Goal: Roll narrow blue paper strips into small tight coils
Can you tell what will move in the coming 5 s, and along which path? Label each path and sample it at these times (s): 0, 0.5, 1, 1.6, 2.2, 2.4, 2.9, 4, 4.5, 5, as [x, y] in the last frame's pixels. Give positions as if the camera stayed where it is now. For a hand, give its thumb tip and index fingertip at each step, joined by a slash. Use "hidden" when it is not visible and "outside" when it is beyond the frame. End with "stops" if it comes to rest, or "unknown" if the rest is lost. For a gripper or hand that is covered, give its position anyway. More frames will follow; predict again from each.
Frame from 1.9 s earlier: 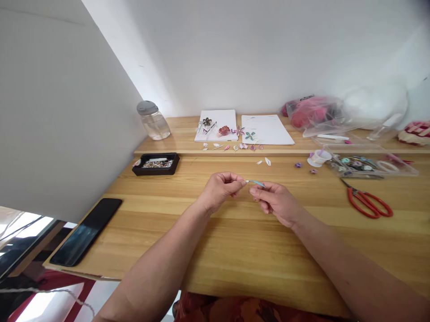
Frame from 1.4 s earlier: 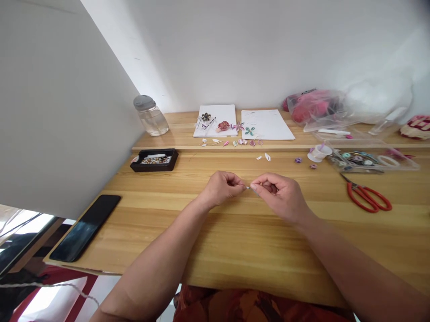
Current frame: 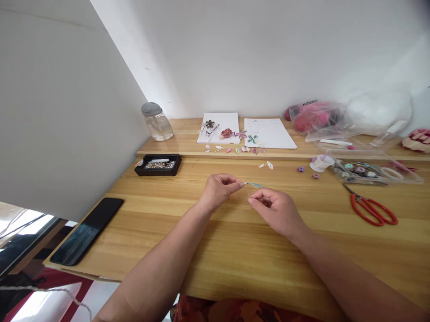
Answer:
narrow blue paper strip: [253, 184] [252, 186] [251, 185] [257, 200] [259, 203] [259, 203] [261, 198] [263, 200] [250, 184] [264, 204]
left hand: [247, 183]/[241, 185] [245, 184]/[241, 186] [246, 182]/[240, 185] [251, 195]/[245, 198] [252, 198]/[246, 200] [252, 199]/[247, 201] [254, 195]/[249, 196] [256, 197]/[251, 199] [245, 182]/[240, 185] [257, 201]/[252, 202]
right hand: [251, 200]/[253, 206] [249, 201]/[252, 206] [255, 198]/[253, 201] [259, 192]/[255, 194] [259, 193]/[255, 195] [258, 194]/[254, 195] [253, 196]/[254, 198] [256, 191]/[256, 195] [251, 197]/[252, 202] [258, 189]/[258, 193]

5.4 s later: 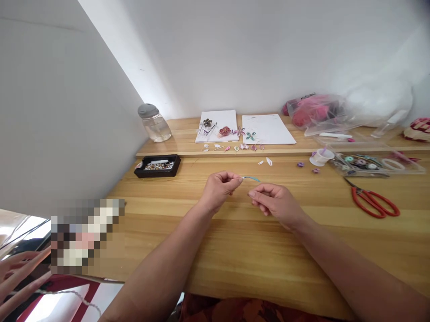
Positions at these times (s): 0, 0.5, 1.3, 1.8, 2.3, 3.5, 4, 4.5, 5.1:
narrow blue paper strip: [251, 178] [260, 198] [253, 180] [263, 204] [256, 181] [252, 179] [262, 204] [255, 181] [262, 204]
left hand: [245, 178]/[239, 182] [252, 195]/[246, 197] [246, 179]/[240, 183] [255, 199]/[251, 202] [248, 180]/[242, 184] [246, 178]/[239, 182] [255, 198]/[251, 201] [248, 181]/[242, 185] [254, 199]/[251, 201]
right hand: [250, 192]/[253, 199] [259, 187]/[258, 190] [248, 196]/[252, 203] [260, 186]/[259, 189] [251, 191]/[254, 199] [250, 192]/[252, 198] [259, 187]/[258, 192] [252, 188]/[255, 195] [258, 187]/[257, 192]

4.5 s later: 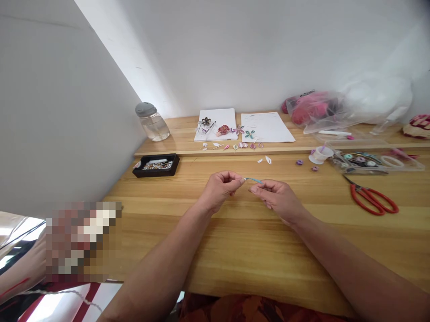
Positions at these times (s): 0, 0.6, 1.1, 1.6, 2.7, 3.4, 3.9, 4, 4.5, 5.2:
narrow blue paper strip: [253, 180] [261, 202] [251, 178] [259, 201] [262, 201] [249, 182] [268, 202] [266, 195] [250, 183] [261, 188]
left hand: [247, 179]/[241, 183] [253, 198]/[249, 200] [245, 178]/[239, 182] [250, 197]/[248, 198] [252, 197]/[250, 198] [243, 181]/[240, 183] [259, 195]/[254, 196] [257, 191]/[252, 192] [243, 182]/[242, 183] [252, 184]/[248, 185]

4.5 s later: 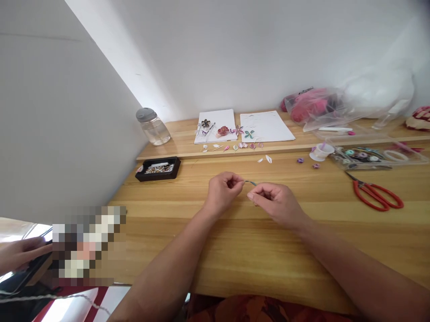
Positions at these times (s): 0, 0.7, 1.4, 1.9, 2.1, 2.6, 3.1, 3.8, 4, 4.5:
narrow blue paper strip: [251, 182] [261, 187] [262, 203] [254, 179] [250, 178] [266, 201] [250, 179] [258, 189] [253, 179] [260, 197]
left hand: [243, 182]/[242, 183] [252, 184]/[248, 186] [253, 197]/[249, 200] [245, 178]/[240, 183] [243, 177]/[237, 182] [256, 197]/[252, 199] [244, 178]/[238, 183] [251, 184]/[245, 188] [246, 178]/[240, 182] [251, 192]/[245, 193]
right hand: [250, 194]/[254, 202] [256, 185]/[261, 190] [256, 186]/[258, 191] [253, 185]/[259, 192] [252, 190]/[256, 196] [257, 184]/[258, 189] [251, 192]/[255, 199] [253, 187]/[258, 194] [251, 190]/[255, 197] [257, 186]/[257, 189]

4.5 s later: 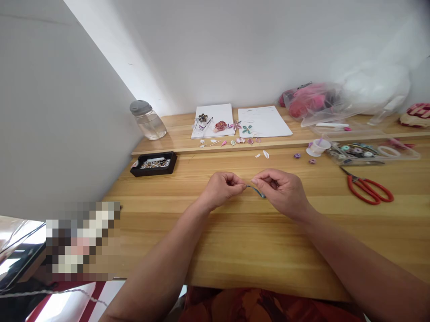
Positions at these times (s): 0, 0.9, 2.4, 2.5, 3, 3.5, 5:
narrow blue paper strip: [257, 191] [247, 174] [260, 194] [260, 195] [250, 173] [248, 186] [246, 181]
left hand: [248, 186]/[242, 188] [241, 172]/[235, 177] [251, 189]/[244, 193] [252, 190]/[246, 193] [243, 172]/[236, 178] [247, 186]/[242, 188] [244, 181]/[239, 184]
right hand: [254, 180]/[254, 184] [249, 186]/[251, 192] [256, 180]/[255, 183] [255, 179]/[255, 183] [247, 185]/[251, 191] stops

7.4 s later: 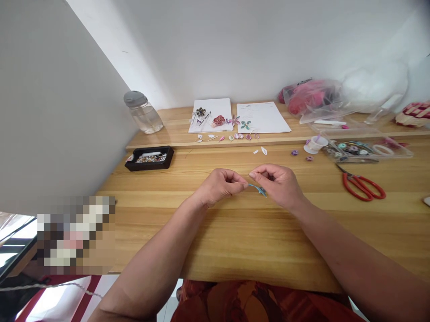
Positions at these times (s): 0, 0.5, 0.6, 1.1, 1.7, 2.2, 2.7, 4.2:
narrow blue paper strip: [259, 189] [246, 168] [246, 169] [261, 190] [246, 169] [260, 191] [250, 167] [239, 161]
left hand: [250, 185]/[245, 187] [240, 167]/[235, 172] [240, 168]/[235, 172] [251, 185]/[247, 187] [239, 168]/[234, 172] [249, 185]/[246, 188] [241, 168]/[238, 170] [234, 162]/[229, 166]
right hand: [251, 174]/[252, 179] [243, 183]/[244, 189] [243, 186]/[243, 192] [252, 174]/[255, 180] [243, 185]/[244, 190] [252, 174]/[256, 180] [246, 180]/[250, 186] unknown

